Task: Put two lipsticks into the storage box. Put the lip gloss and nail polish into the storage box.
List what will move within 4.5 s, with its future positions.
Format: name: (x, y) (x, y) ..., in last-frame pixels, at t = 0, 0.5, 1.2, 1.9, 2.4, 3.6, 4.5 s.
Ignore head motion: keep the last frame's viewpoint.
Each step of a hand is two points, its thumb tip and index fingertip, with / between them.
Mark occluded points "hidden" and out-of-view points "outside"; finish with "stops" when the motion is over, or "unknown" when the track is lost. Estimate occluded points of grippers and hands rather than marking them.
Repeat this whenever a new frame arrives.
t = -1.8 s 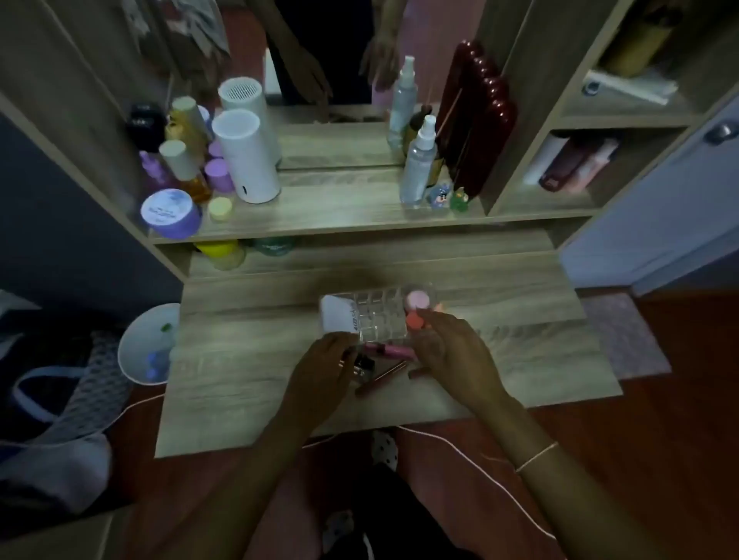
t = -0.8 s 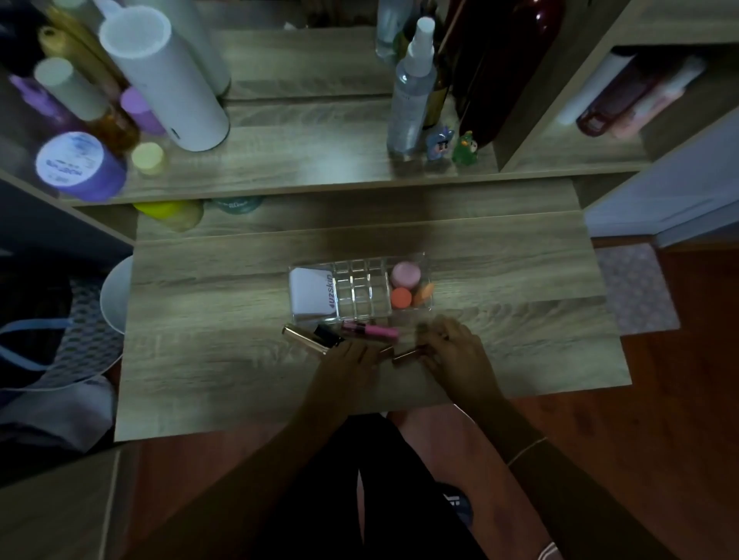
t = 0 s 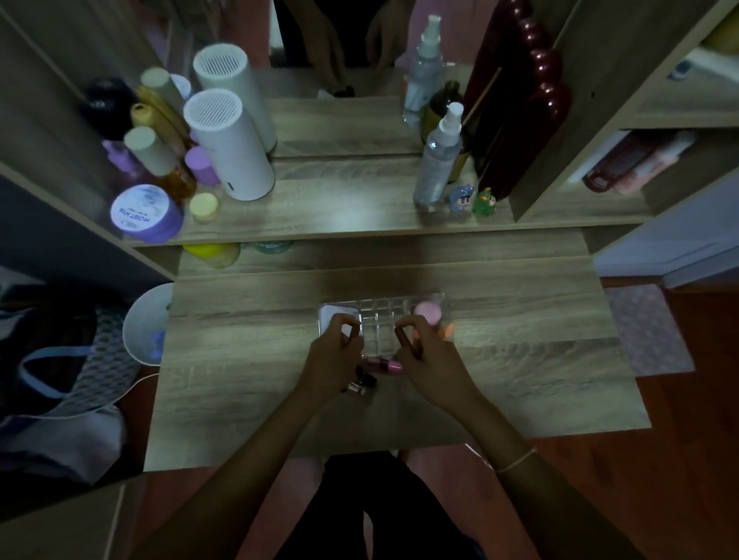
slim brown lipstick: (351, 335) (366, 322) (369, 297) (372, 300) (366, 305) stops
long reddish-brown lipstick: (413, 341) (379, 319) (407, 294) (413, 300) (391, 301) stops
pink lip gloss: (385, 364) (385, 364) (385, 364) (385, 364) (385, 364) (390, 366) (407, 346)
gold lip gloss tube: (354, 388) (354, 388) (354, 388) (354, 388) (354, 388) (333, 382) (287, 358)
left hand: (358, 334)/(361, 327) (359, 318)/(371, 305) (371, 304)/(369, 294) (370, 311)/(366, 301) (370, 315)/(366, 302) (318, 365)/(304, 360) (284, 334)/(273, 322)
right hand: (399, 349)/(395, 328) (405, 306)/(385, 296) (400, 293)/(388, 307) (406, 299)/(399, 287) (383, 299)/(384, 292) (397, 366)/(398, 364) (408, 362)/(414, 355)

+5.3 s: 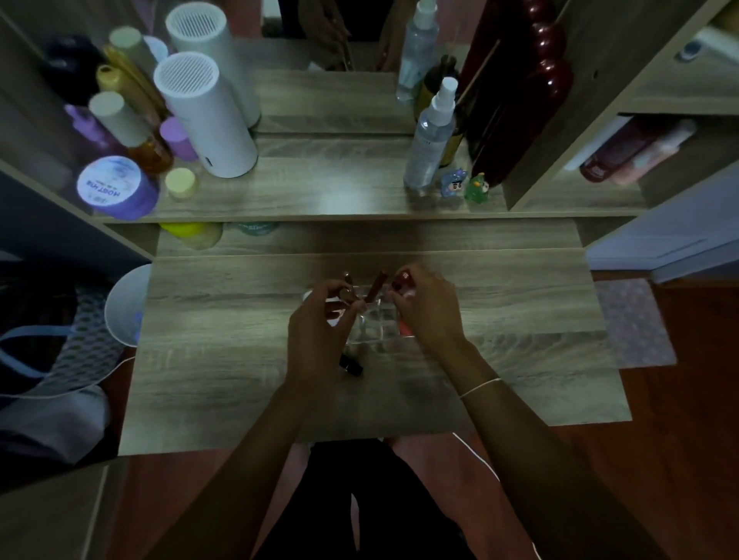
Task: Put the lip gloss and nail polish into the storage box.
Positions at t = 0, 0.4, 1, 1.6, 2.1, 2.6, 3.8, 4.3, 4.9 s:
pink lip gloss: (402, 283) (392, 287) (390, 291) stops
black nail polish bottle: (350, 365) (350, 365) (350, 365) (350, 365) (339, 365) (387, 323) (372, 309) stops
left hand: (362, 303)/(353, 288) (359, 308)/(353, 293) (361, 310)/(356, 296) (306, 328)/(307, 311) (307, 370)/(297, 331) (312, 370)/(302, 331) (312, 368)/(301, 329) (312, 370)/(302, 331) (345, 273)/(338, 255)
right hand: (387, 294)/(394, 283) (387, 300)/(391, 288) (389, 296)/(392, 279) (377, 350)/(374, 338) (339, 379)/(341, 360) (380, 329)/(392, 321) (377, 319)/(377, 300) (375, 317)/(373, 304) (378, 273)/(382, 266)

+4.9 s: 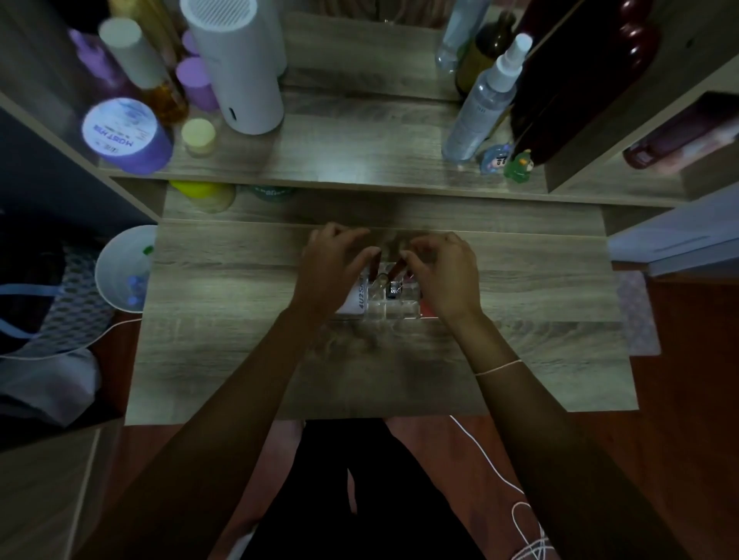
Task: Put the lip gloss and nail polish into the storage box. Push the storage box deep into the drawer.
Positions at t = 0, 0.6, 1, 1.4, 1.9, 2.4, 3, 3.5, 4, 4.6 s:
clear plastic storage box: (391, 292) (391, 292) (391, 292) (391, 292) (391, 292) (391, 292) (391, 292) (391, 292) (391, 292) (525, 258)
left hand: (372, 249)/(364, 230) (390, 256)/(388, 245) (384, 261)/(384, 254) (380, 261)/(380, 252) (347, 251)/(337, 222) (339, 324)/(325, 294) (335, 337)/(318, 296) (348, 340)/(333, 298) (403, 325)/(389, 281) (463, 306)/(454, 262)
right hand: (406, 251)/(411, 244) (393, 262)/(395, 253) (398, 269)/(401, 253) (403, 273)/(403, 256) (473, 257)/(471, 240) (463, 336)/(465, 303) (445, 324)/(460, 302) (451, 323)/(471, 303) (503, 312)/(526, 290) (564, 292)/(577, 274)

